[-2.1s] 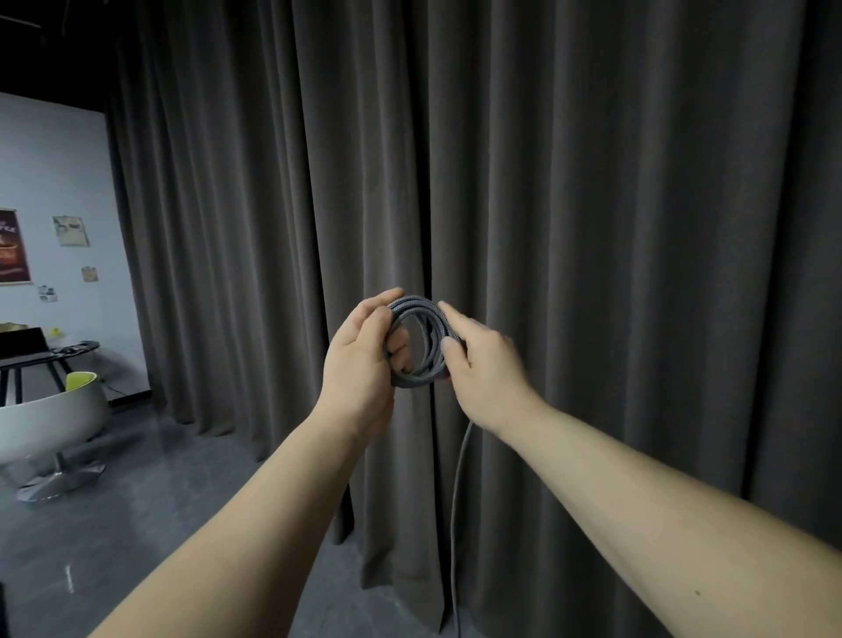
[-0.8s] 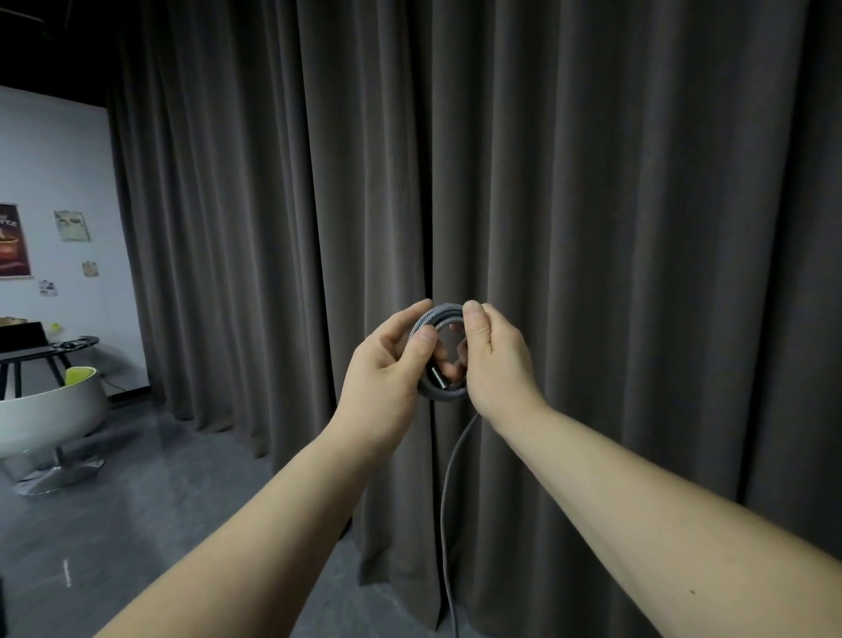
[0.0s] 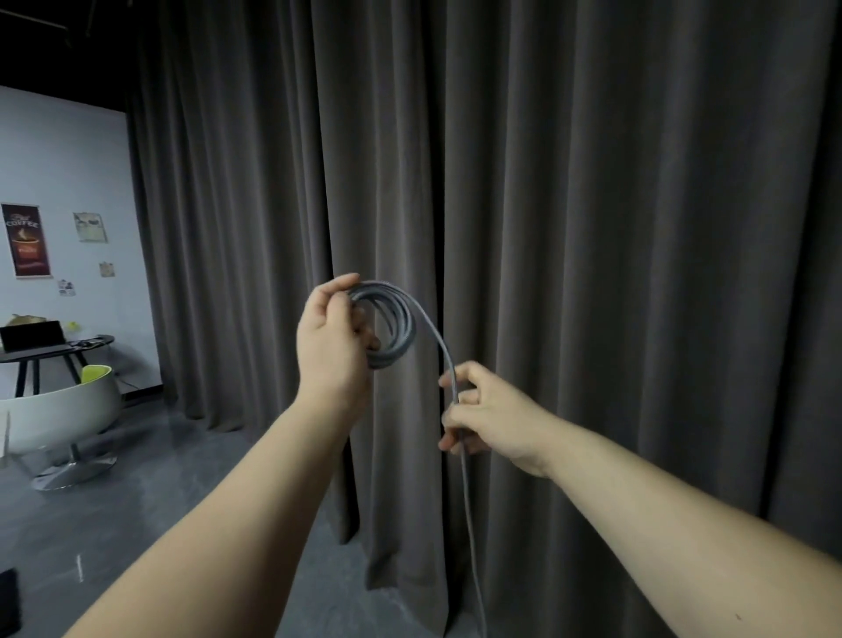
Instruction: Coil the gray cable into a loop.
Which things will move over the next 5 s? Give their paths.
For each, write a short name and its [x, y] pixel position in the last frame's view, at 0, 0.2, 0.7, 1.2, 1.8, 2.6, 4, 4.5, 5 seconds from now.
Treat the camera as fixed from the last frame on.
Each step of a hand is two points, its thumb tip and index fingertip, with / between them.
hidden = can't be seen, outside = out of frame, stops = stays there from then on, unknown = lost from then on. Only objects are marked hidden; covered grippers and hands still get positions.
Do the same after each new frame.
gray braided cable: [384, 325] [342, 312] [402, 374] [418, 375] [413, 351] [432, 350] [348, 331] [394, 363] [413, 363]
left hand: [342, 299]/[359, 281] [300, 292]/[313, 272] [387, 332]/[407, 326] [379, 324]/[411, 332] [369, 304]/[397, 310] [406, 319]/[419, 297] [315, 301]/[321, 282] [374, 332]/[391, 313] [381, 325]/[406, 317]
right hand: [445, 419]/[438, 391] [488, 363]/[492, 365] [390, 359]/[389, 367] [437, 378]/[428, 365] [396, 377]/[419, 299] [403, 398]/[430, 301] [460, 375]/[441, 375] [393, 364]/[401, 355] [419, 380]/[431, 369]

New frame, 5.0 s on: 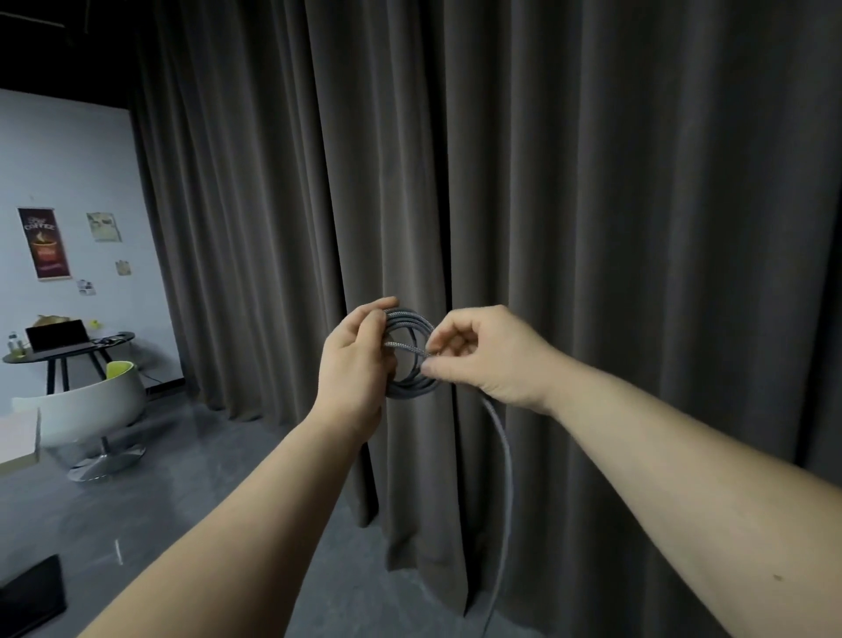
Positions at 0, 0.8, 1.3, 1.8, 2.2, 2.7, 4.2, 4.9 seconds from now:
gray braided cable: [410, 353] [415, 348] [437, 348] [435, 334] [431, 333] [389, 328] [413, 369] [435, 358]
left hand: [376, 314]/[402, 304] [381, 298]/[410, 301] [396, 300]/[429, 298] [394, 285]/[419, 280] [388, 292]/[415, 281] [349, 285]/[366, 275] [377, 313]/[396, 307] [424, 337]/[426, 307]
right hand: [417, 370]/[429, 358] [436, 320]/[432, 323] [438, 287]/[454, 299] [446, 331]/[447, 282] [452, 323]/[446, 290] [447, 364]/[433, 330] [449, 397]/[450, 377] [445, 318]/[464, 323]

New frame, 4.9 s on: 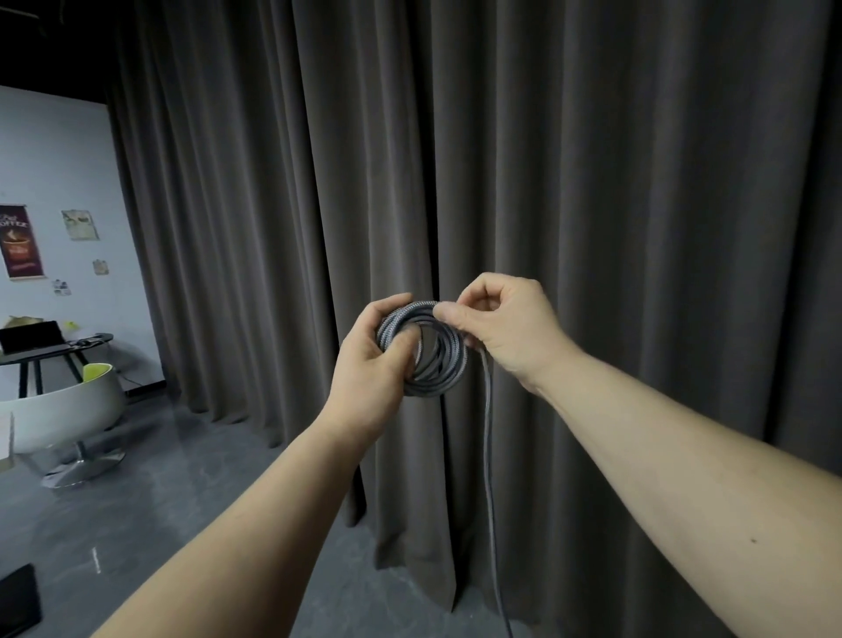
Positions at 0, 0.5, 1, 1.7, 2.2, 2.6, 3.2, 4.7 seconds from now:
gray braided cable: [426, 349] [424, 331] [433, 327] [418, 320] [344, 297] [393, 319] [412, 322] [432, 324]
left hand: [416, 329]/[417, 300] [404, 298]/[410, 283] [415, 289]/[423, 279] [383, 273]/[392, 261] [299, 257]/[313, 254] [354, 270]/[366, 266] [378, 283]/[390, 271] [416, 286]/[424, 273]
right hand: [436, 311]/[454, 315] [453, 297]/[444, 290] [406, 380]/[444, 268] [413, 367]/[434, 268] [477, 356]/[482, 353] [407, 366]/[413, 254] [386, 359]/[421, 270] [451, 280]/[432, 281]

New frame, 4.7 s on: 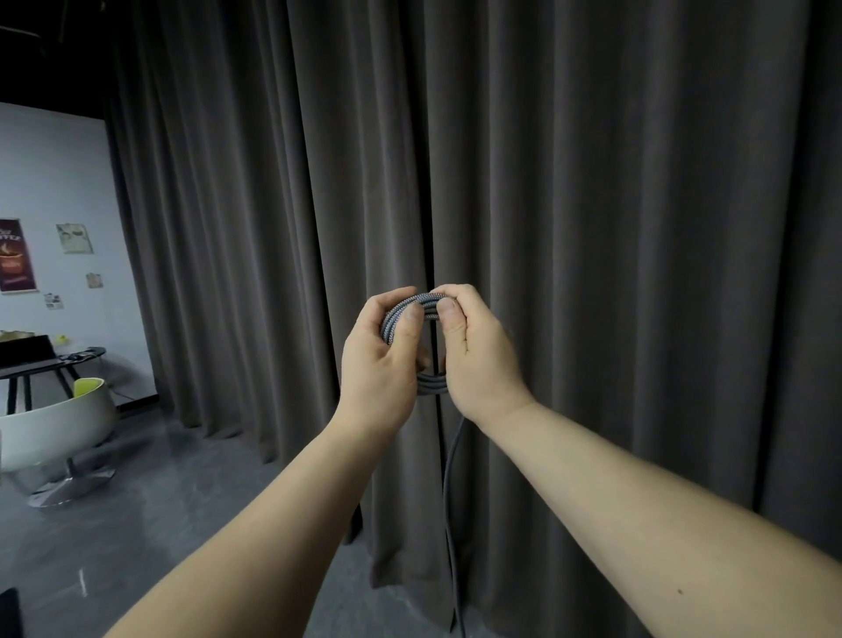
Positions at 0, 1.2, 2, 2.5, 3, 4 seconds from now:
gray braided cable: [429, 342] [326, 317] [433, 356] [434, 341] [436, 342] [433, 335]
left hand: [412, 304]/[420, 292] [287, 279]/[302, 269] [412, 310]/[428, 303] [408, 302]/[422, 291] [426, 309]/[422, 285] [396, 286]/[414, 283]
right hand: [447, 298]/[428, 299] [489, 343]/[496, 353] [412, 304]/[447, 316] [454, 304]/[446, 294] [407, 415]/[442, 268] [421, 398]/[446, 276]

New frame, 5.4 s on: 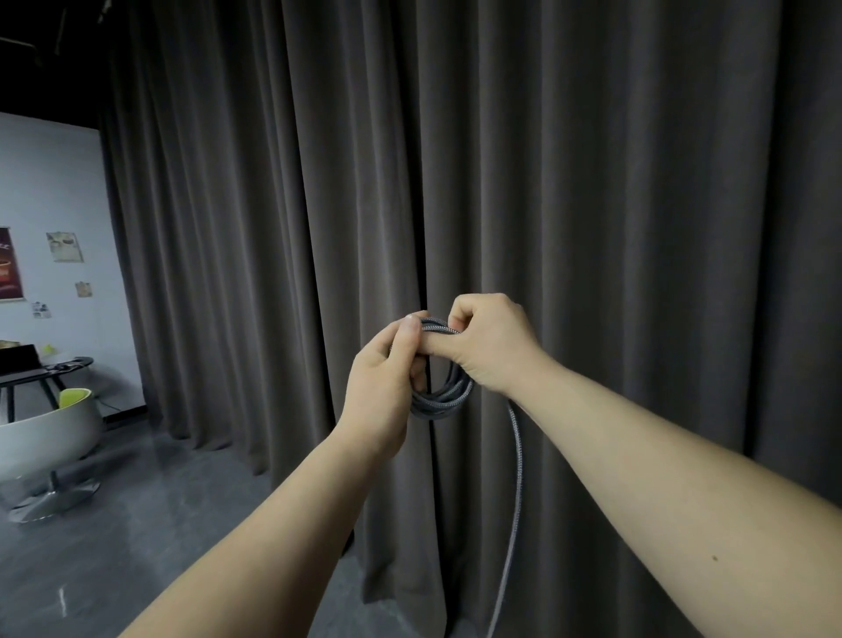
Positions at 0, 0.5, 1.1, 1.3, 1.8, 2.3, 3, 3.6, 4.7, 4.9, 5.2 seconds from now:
gray braided cable: [439, 371] [426, 357] [424, 354] [425, 354] [430, 355] [428, 357] [427, 357] [319, 337] [420, 372] [419, 364] [416, 343]
left hand: [410, 316]/[435, 319] [392, 310]/[418, 320] [403, 314]/[414, 304] [388, 309]/[402, 295] [396, 303]/[426, 305] [393, 296]/[425, 306] [402, 313]/[427, 305] [280, 302]/[289, 295] [413, 335]/[412, 326] [401, 330]/[408, 319] [398, 312]/[406, 300]
right hand: [407, 336]/[459, 340] [465, 320]/[471, 311] [443, 330]/[434, 307] [445, 321]/[434, 304] [411, 411]/[433, 284] [413, 412]/[425, 302] [422, 415]/[419, 304] [479, 373]/[474, 374] [438, 333]/[437, 327] [435, 331]/[424, 316] [394, 400]/[417, 287]

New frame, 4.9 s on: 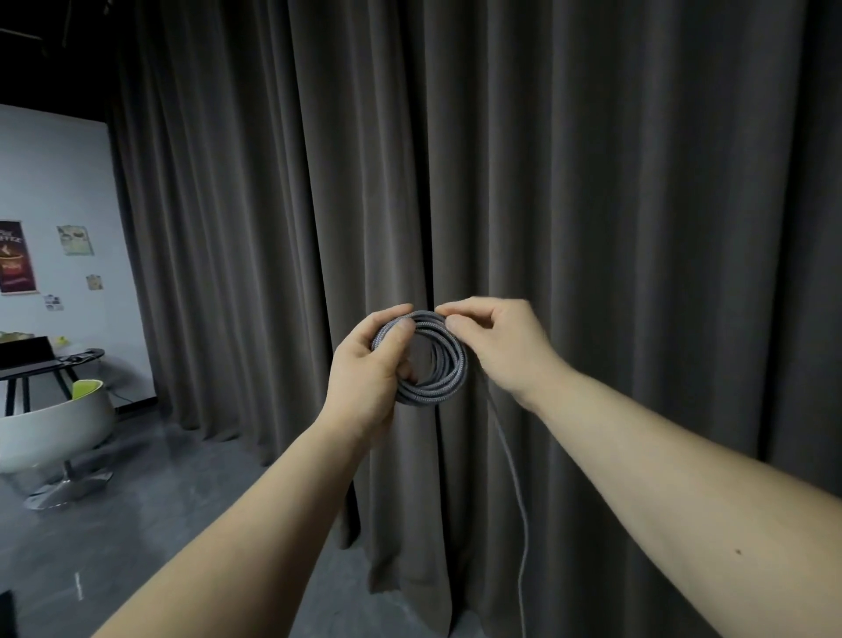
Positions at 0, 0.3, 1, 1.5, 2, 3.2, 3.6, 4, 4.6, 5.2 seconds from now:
gray braided cable: [425, 358] [423, 336] [410, 340] [355, 330] [419, 356] [415, 345] [420, 337] [417, 340] [423, 347] [428, 340]
left hand: [407, 323]/[414, 312] [404, 305]/[412, 292] [375, 294]/[391, 301] [327, 285]/[331, 281] [379, 300]/[412, 312] [404, 315]/[409, 307] [413, 329]/[417, 299] [405, 305]/[406, 297] [420, 326]/[419, 304] [420, 320]/[425, 294]
right hand: [442, 324]/[431, 308] [399, 395]/[424, 279] [416, 407]/[424, 297] [445, 366]/[446, 368] [388, 347]/[427, 331] [438, 333]/[434, 318] [447, 332]/[437, 295] [445, 339]/[440, 318] [411, 399]/[413, 285] [428, 330]/[439, 289]

